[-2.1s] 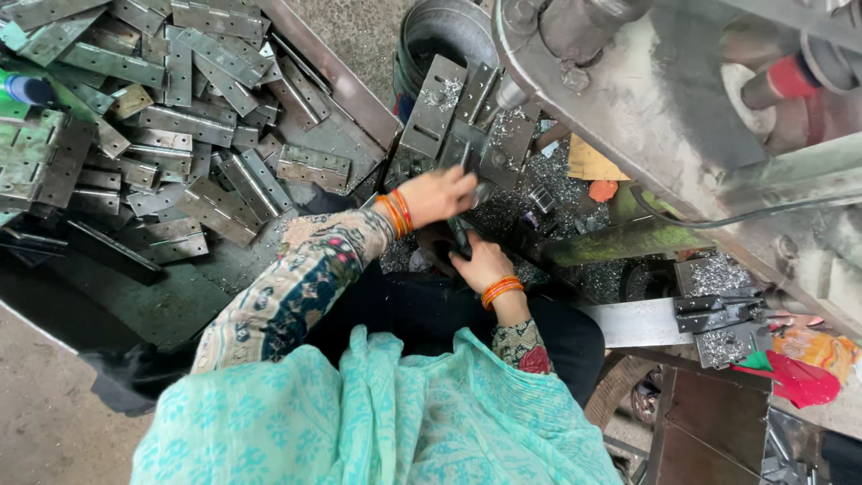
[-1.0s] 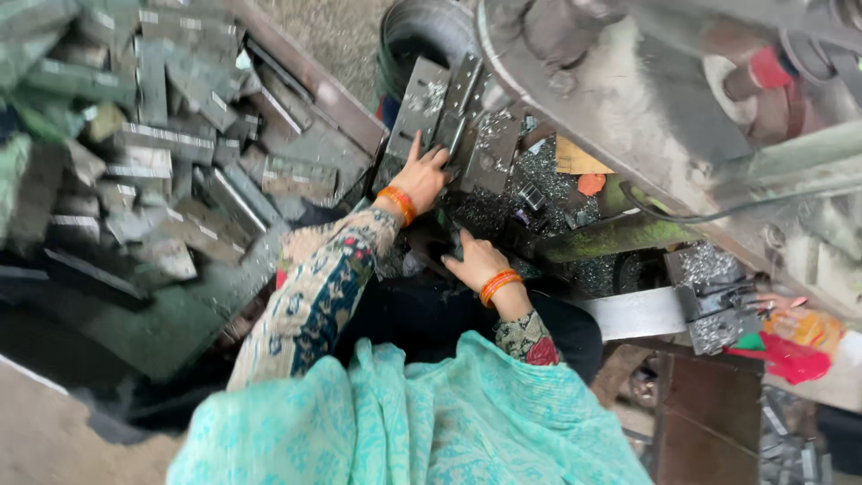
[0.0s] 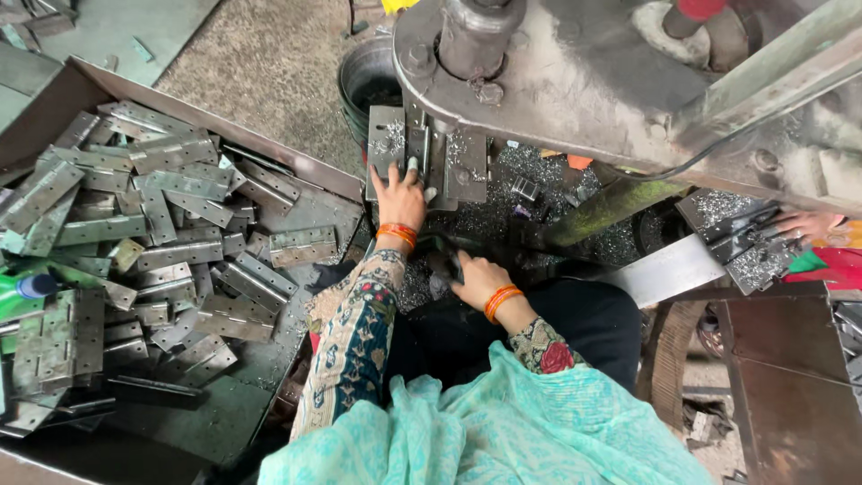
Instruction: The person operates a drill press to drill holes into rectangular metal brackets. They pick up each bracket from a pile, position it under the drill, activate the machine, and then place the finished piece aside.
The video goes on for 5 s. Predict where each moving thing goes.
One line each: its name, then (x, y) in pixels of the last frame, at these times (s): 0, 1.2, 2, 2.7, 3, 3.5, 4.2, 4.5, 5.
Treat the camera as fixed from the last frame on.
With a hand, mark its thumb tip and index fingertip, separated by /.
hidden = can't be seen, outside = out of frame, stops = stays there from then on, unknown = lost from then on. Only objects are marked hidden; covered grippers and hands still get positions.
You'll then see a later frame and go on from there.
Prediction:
dark metal drill press lever: (451, 261) (449, 253) (447, 259) (445, 257) (450, 266) (450, 266) (456, 278) (457, 259) (453, 277)
steel hinge bracket with holes: (424, 152) (417, 124) (419, 157) (417, 211) (433, 205) (431, 190) (429, 182) (430, 177) (426, 170)
left hand: (419, 191)/(417, 185) (424, 172)/(420, 169) (425, 204)/(414, 201) (410, 226)/(410, 212) (400, 201)/(402, 190) (418, 189)/(407, 163) (424, 224)/(419, 199) (418, 213)/(418, 196) (431, 203)/(422, 192)
right hand: (456, 287)/(463, 254) (452, 281)/(460, 254) (448, 282)/(458, 262) (443, 270)/(453, 246) (464, 212)/(472, 193) (451, 228)/(443, 206) (460, 309)/(465, 259) (463, 287)/(469, 246) (462, 310)/(467, 262)

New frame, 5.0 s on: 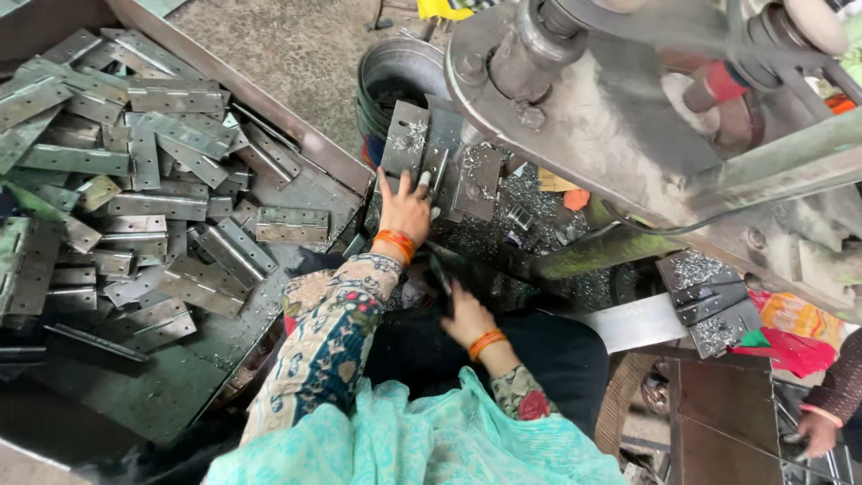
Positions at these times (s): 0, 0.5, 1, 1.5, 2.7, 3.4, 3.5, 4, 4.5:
dark metal drill press lever: (443, 287) (444, 293) (439, 295) (451, 277) (446, 272) (453, 273) (453, 272) (448, 290) (453, 271)
steel hinge bracket with holes: (439, 176) (447, 162) (445, 144) (444, 133) (441, 136) (441, 136) (441, 136) (445, 123) (442, 111)
steel hinge bracket with holes: (292, 225) (292, 225) (292, 225) (292, 225) (292, 243) (437, 189) (437, 191) (437, 177) (430, 170)
left hand: (434, 210)/(426, 197) (432, 194)/(430, 188) (439, 184)/(437, 177) (440, 174)/(435, 167) (297, 242)/(300, 219) (435, 242)/(433, 212) (429, 242)/(441, 218) (434, 223)/(449, 212) (426, 199)/(427, 193)
right hand: (442, 321)/(456, 275) (436, 321)/(456, 282) (434, 322)/(451, 286) (449, 301)/(460, 268) (450, 293)/(460, 263) (447, 291)/(458, 262) (447, 293)/(457, 264) (446, 317)/(458, 276) (451, 294)/(461, 267)

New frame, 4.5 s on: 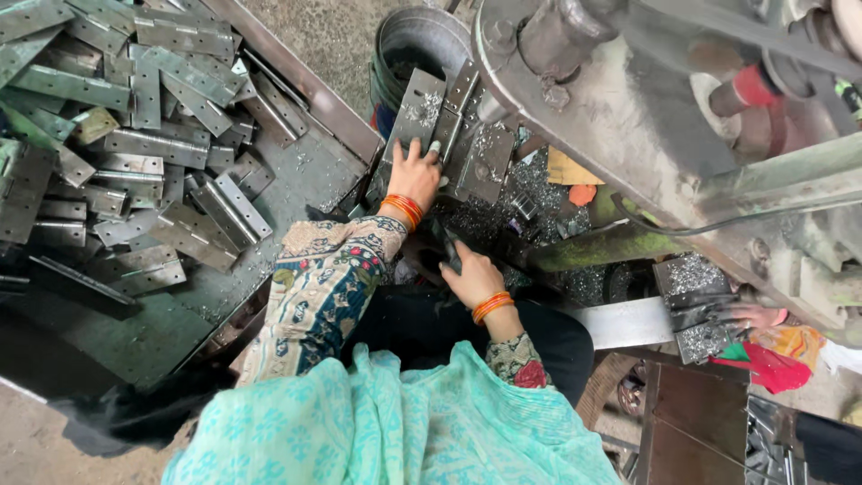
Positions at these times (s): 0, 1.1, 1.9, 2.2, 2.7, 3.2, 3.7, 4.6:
dark metal drill press lever: (450, 251) (438, 269) (446, 275) (442, 270) (445, 259) (451, 254) (455, 250) (449, 259)
steel hinge bracket with holes: (448, 139) (451, 118) (460, 132) (458, 112) (451, 115) (450, 164) (465, 185) (450, 160)
left hand: (433, 175)/(434, 170) (448, 165)/(443, 154) (443, 174)/(443, 163) (443, 158)/(442, 147) (442, 165)/(440, 152) (435, 196)/(433, 181) (438, 173)/(432, 164) (429, 193)/(435, 177)
right hand: (444, 274)/(457, 249) (437, 291)/(451, 261) (438, 289)/(455, 259) (431, 294)/(449, 259) (438, 279)/(451, 256) (442, 271)/(458, 250) (486, 214)/(498, 197) (443, 281)/(460, 247)

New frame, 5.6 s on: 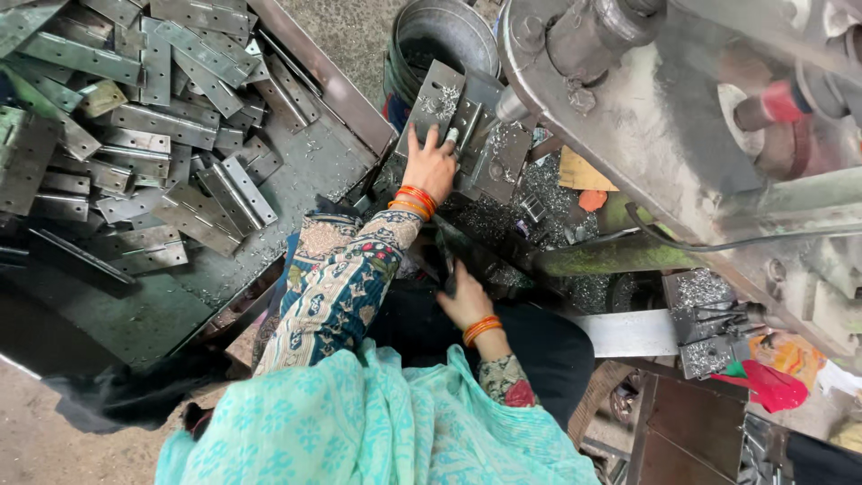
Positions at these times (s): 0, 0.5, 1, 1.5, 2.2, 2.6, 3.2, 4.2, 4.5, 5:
dark metal drill press lever: (447, 265) (436, 275) (447, 267) (451, 262) (443, 252) (446, 251) (452, 246) (437, 261) (438, 267) (431, 276)
steel hinge bracket with holes: (466, 133) (467, 124) (472, 110) (470, 113) (470, 113) (470, 113) (470, 113) (471, 86) hidden hidden
steel hinge bracket with holes: (198, 218) (198, 218) (198, 218) (198, 218) (201, 218) (258, 155) (453, 158) (457, 136) (460, 139) (462, 125)
left hand: (448, 164)/(452, 153) (455, 161)/(454, 152) (462, 158)/(453, 146) (410, 146)/(399, 129) (223, 235)/(177, 239) (280, 177)/(227, 153) (448, 208)/(447, 183) (444, 166)/(440, 161) stops
right hand: (439, 292)/(461, 253) (426, 295)/(446, 266) (439, 291)/(455, 256) (445, 283)/(463, 258) (441, 276)/(455, 254) (439, 271)/(452, 252) (443, 266)/(461, 246) (428, 288)/(451, 251) (433, 294)/(453, 255) (420, 303)/(440, 272)

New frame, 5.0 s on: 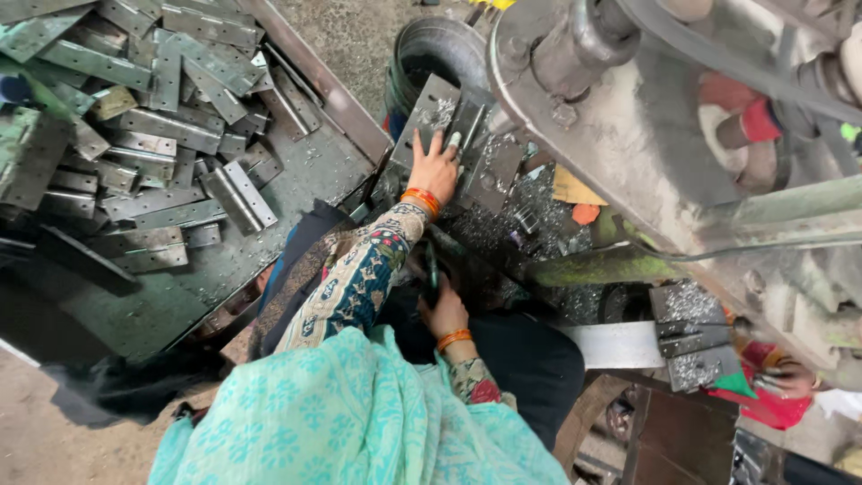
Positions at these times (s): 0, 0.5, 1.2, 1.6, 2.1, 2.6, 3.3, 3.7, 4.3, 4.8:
dark metal drill press lever: (431, 276) (434, 270) (447, 250) (451, 246) (450, 251) (460, 256) (453, 222) (435, 268) stops
steel hinge bracket with holes: (467, 129) (475, 111) (473, 112) (477, 114) (455, 169) (474, 197) (458, 159) (465, 154) (470, 138) (472, 122)
left hand: (449, 170)/(448, 161) (454, 155)/(454, 143) (441, 188)/(442, 179) (459, 154)/(459, 141) (432, 200)/(432, 188) (445, 190)/(439, 182) (449, 196)/(443, 179) (449, 192)/(447, 174) (449, 174)/(448, 165) (452, 161)/(459, 150)
right hand: (419, 302)/(440, 273) (423, 290)/(448, 258) (438, 268)/(459, 247) (441, 274)/(462, 245) (439, 272)/(459, 245) (492, 218)/(505, 198) (451, 225)/(462, 196) (424, 292)/(446, 263) stops

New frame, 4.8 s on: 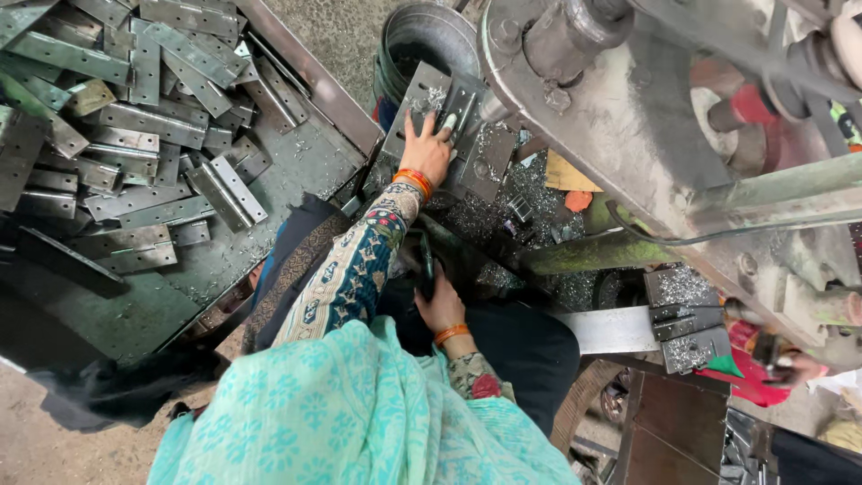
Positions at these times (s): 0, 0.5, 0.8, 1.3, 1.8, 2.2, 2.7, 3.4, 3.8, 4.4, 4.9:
dark metal drill press lever: (427, 267) (435, 260) (428, 275) (438, 253) (436, 253) (435, 251) (438, 250) (443, 250) (447, 239) (429, 269) (436, 255)
steel hinge bracket with holes: (459, 117) (456, 114) (465, 109) (464, 113) (464, 113) (464, 113) (464, 113) (464, 113) (472, 91) hidden hidden
steel hinge bracket with holes: (228, 193) (228, 193) (228, 193) (228, 193) (246, 192) (257, 171) (303, 134) (450, 159) (457, 144) (459, 116) (462, 104)
left hand: (441, 157)/(448, 146) (443, 157)/(440, 147) (448, 153)/(445, 143) (258, 195)/(222, 183) (249, 205)/(213, 198) (263, 179)/(231, 169) (293, 147)/(260, 108) (437, 188)/(434, 180) (442, 176)/(438, 167) (444, 180)/(440, 171) (442, 171)/(439, 167)
right hand: (417, 287)/(439, 256) (430, 281)/(444, 253) (417, 295)/(437, 270) (433, 275)/(448, 253) (431, 275)/(444, 254) (427, 273)/(444, 252) (430, 275)/(447, 251) (434, 267)/(454, 247) (438, 258)/(455, 236) (415, 298)/(435, 267) (431, 276)/(447, 247)

